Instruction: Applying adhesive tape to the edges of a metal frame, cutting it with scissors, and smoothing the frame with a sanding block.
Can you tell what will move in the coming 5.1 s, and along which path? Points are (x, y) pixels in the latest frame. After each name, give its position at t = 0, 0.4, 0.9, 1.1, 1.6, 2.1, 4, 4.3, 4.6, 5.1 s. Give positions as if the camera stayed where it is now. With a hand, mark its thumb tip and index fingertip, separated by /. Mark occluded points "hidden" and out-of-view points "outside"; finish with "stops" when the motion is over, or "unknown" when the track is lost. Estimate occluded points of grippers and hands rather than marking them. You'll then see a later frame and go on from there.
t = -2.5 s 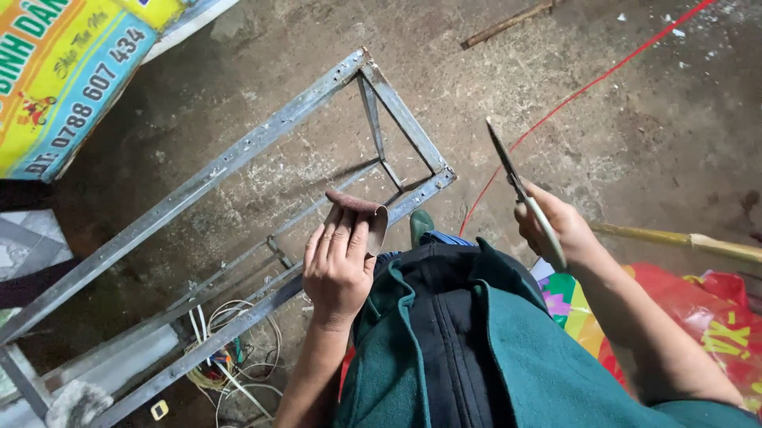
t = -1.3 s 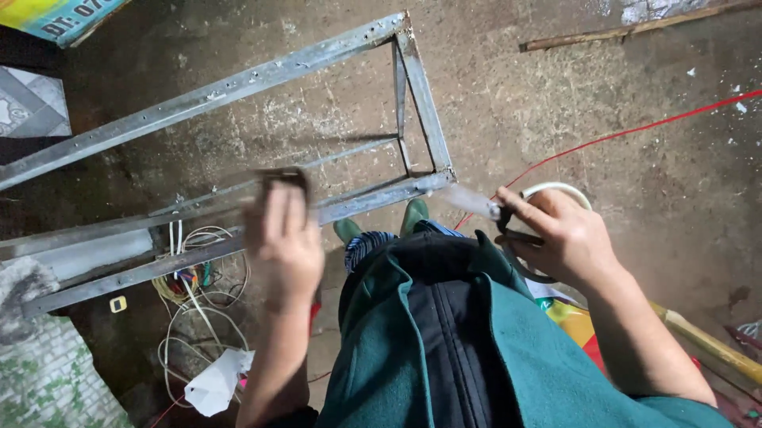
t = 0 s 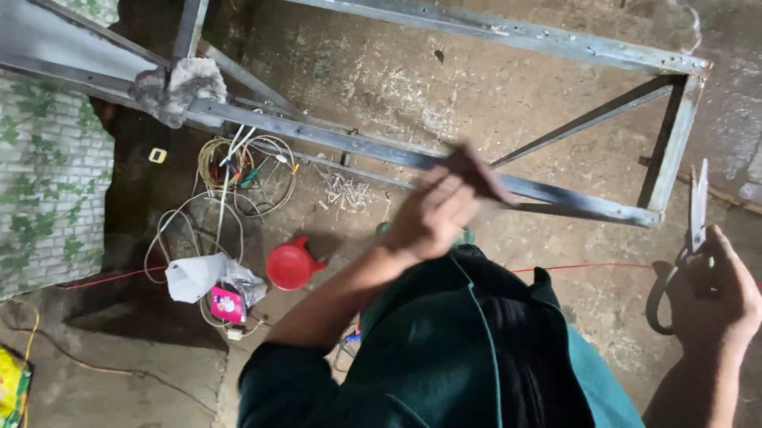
brown folded sandpaper: (476, 176) (253, 138) (400, 154) (249, 114) (317, 118) (301, 193) (274, 228) (264, 253) (259, 249) (265, 231)
large loop-handled scissors: (694, 247) (649, 271) (603, 300) (601, 306) (552, 251) (332, 212) (281, 239) (266, 264) (263, 261) (269, 245)
gray-purple rag: (179, 90) (179, 90) (179, 90) (179, 90) (179, 90) (179, 90) hidden (542, 143) (394, 176) (291, 128)
left hand: (467, 196)/(471, 195) (275, 160)/(261, 136) (390, 177)/(413, 160) (284, 146)/(271, 115) (330, 164)/(332, 140) (278, 196)/(303, 175) (254, 232)/(274, 230) (247, 253)/(265, 248) (247, 253)/(257, 242) (252, 236)/(267, 224)
right hand: (683, 259)/(713, 234) (612, 277)/(671, 253) (579, 307)/(615, 282) (587, 297)/(595, 296) (530, 263)/(551, 241) (324, 241)/(330, 207) unknown

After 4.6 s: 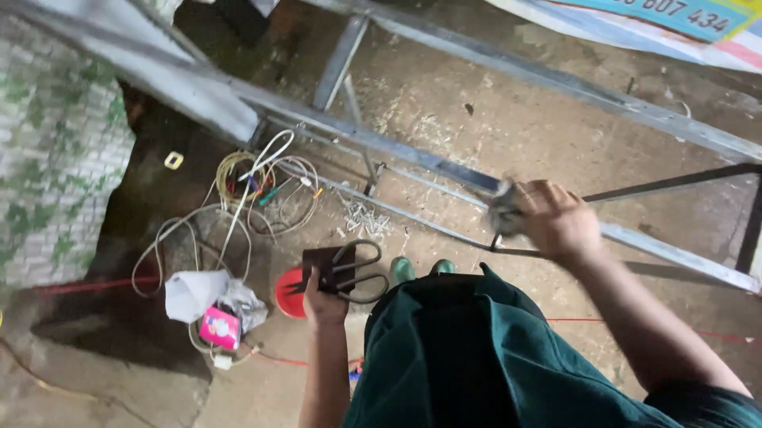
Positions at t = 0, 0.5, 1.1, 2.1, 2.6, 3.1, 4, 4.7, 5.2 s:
brown folded sandpaper: (326, 266) (333, 249) (288, 221) hidden hidden hidden (351, 116) (223, 154) (209, 322)
large loop-handled scissors: (330, 279) (336, 264) (297, 218) hidden hidden (466, 105) (367, 137) (247, 165) (232, 325)
gray-purple rag: (510, 209) (426, 151) (711, 265) (726, 271) outside (636, 107) (480, 46) (545, 59) (329, 42)
left hand: (315, 269)/(324, 260) (322, 252)/(334, 242) (267, 207)/(282, 195) unknown
right hand: (525, 209)/(529, 167) (423, 166)/(432, 145) (695, 269)/(702, 235) (730, 263)/(751, 266) outside (633, 101)/(622, 98) (455, 53)/(455, 32) (529, 70)/(524, 48) (319, 16)/(308, 10)

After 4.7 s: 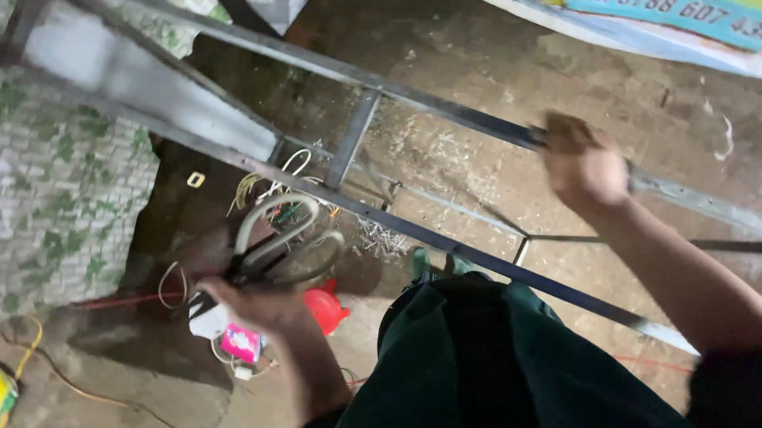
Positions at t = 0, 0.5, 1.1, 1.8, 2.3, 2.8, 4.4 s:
brown folded sandpaper: (229, 259) (221, 392) (224, 347) (256, 300) (301, 340) (298, 326) (249, 244)
large loop-handled scissors: (252, 267) (243, 394) (241, 356) (267, 311) (312, 353) (309, 341) (258, 259)
gray-purple rag: (562, 133) (337, 125) (508, 272) (570, 302) (554, 275) (618, 312) (602, 281)
left hand: (206, 282)/(203, 241) (206, 421)/(211, 381) (206, 371)/(212, 342) (234, 315)/(248, 301) (283, 365)/(288, 348) (276, 344)/(287, 337) (234, 268)/(233, 253)
right hand: (545, 143)/(540, 119) (324, 105)/(315, 86) (459, 237)/(462, 235) (555, 279)/(554, 294) (535, 303)/(534, 264) (601, 279)/(607, 308) (583, 281)/(589, 265)

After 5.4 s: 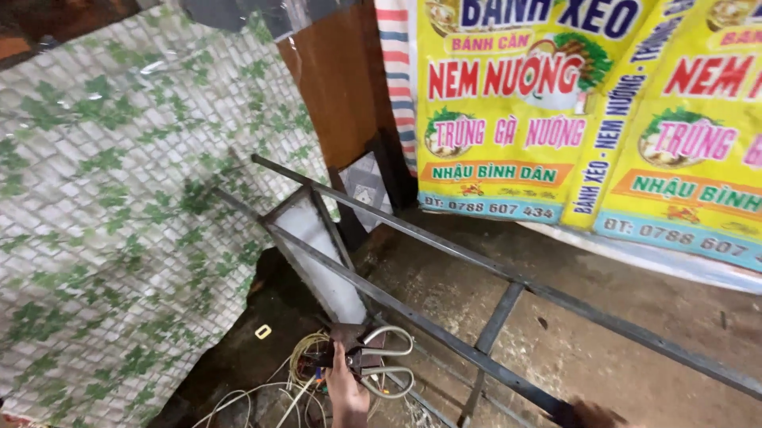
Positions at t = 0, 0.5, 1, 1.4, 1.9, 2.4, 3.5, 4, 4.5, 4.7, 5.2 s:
brown folded sandpaper: (352, 342) (316, 360) (328, 362) (347, 375) (349, 374) (428, 342) (424, 326) (468, 347) (435, 314) (451, 368) (356, 421)
large loop-handled scissors: (360, 360) (326, 373) (331, 381) (345, 392) (347, 396) (422, 364) (572, 391) outside (697, 393) (504, 380) outside
gray-purple rag: hidden outside (552, 417) (576, 397) (560, 413) (569, 408) stops
left hand: (350, 375)/(336, 341) (302, 365)/(305, 360) (310, 371)/(326, 351) (348, 396)/(323, 382) (363, 411)/(327, 378) (411, 358)/(417, 338) (415, 357)/(421, 364) (456, 355)/(470, 345) (438, 333)/(435, 317) (437, 386)/(434, 368) outside/(348, 427)

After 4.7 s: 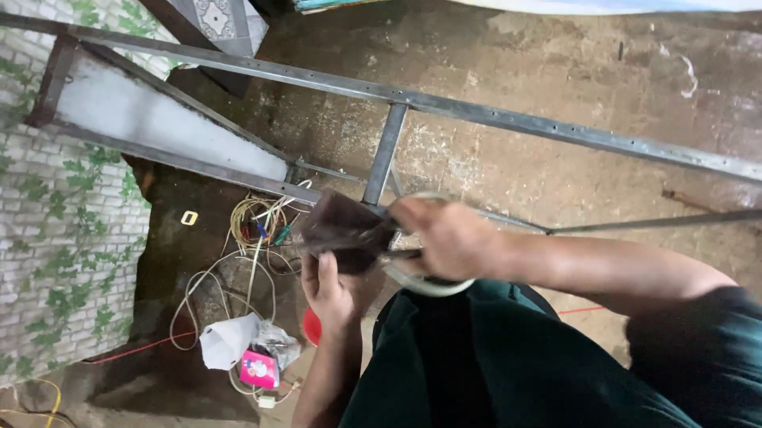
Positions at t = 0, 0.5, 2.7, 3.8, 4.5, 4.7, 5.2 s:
brown folded sandpaper: (345, 231) (275, 302) (300, 253) (276, 243) (383, 236) (344, 196) (362, 174)
large loop-handled scissors: (391, 240) (296, 308) (317, 255) (294, 252) (407, 265) (485, 277) outside
gray-purple rag: (463, 233) (463, 233) (517, 195) (541, 238) (559, 241) stops
left hand: (335, 253)/(326, 239) (266, 317)/(269, 310) (286, 262)/(284, 256) (269, 258)/(262, 252) (368, 269)/(362, 256) (354, 226)/(354, 206) (368, 201)/(366, 204)
right hand: (404, 261)/(393, 214) (430, 159)/(423, 145) (495, 186)/(508, 164) (521, 289)/(545, 233) (419, 289)/(435, 253) (494, 318)/(491, 262) (757, 277)/(736, 257)

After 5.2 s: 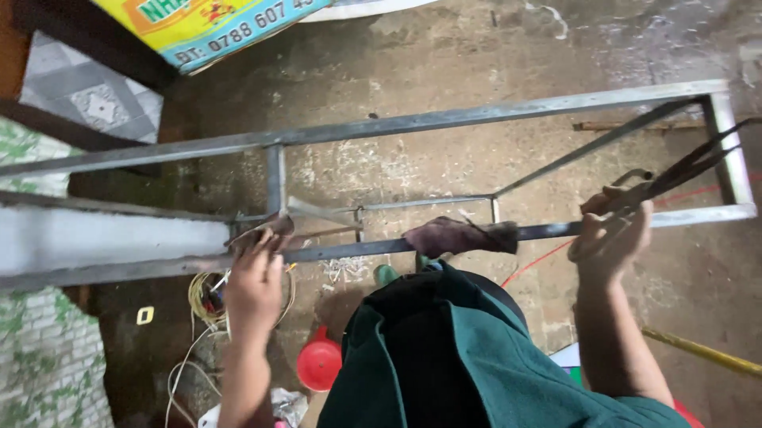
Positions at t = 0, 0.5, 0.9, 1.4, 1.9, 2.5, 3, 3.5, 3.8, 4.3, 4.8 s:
brown folded sandpaper: (262, 234) (417, 114) (436, 99) (441, 97) stops
large loop-handled scissors: (643, 194) (595, 219) (579, 208) (576, 167) (546, 168) (538, 169) (587, 164) (547, 171) (560, 170) (604, 165) (621, 138)
left hand: (277, 259)/(278, 261) (428, 138)/(435, 124) (446, 123)/(448, 103) stops
right hand: (624, 204)/(606, 191) (564, 212)/(582, 200) (551, 211)/(578, 186) (591, 194)/(540, 192) (544, 196)/(506, 188) (541, 190)/(503, 184) (585, 176)/(544, 170) (550, 192)/(513, 185) (559, 185)/(533, 177) (606, 181)/(638, 146) (634, 157)/(661, 121)

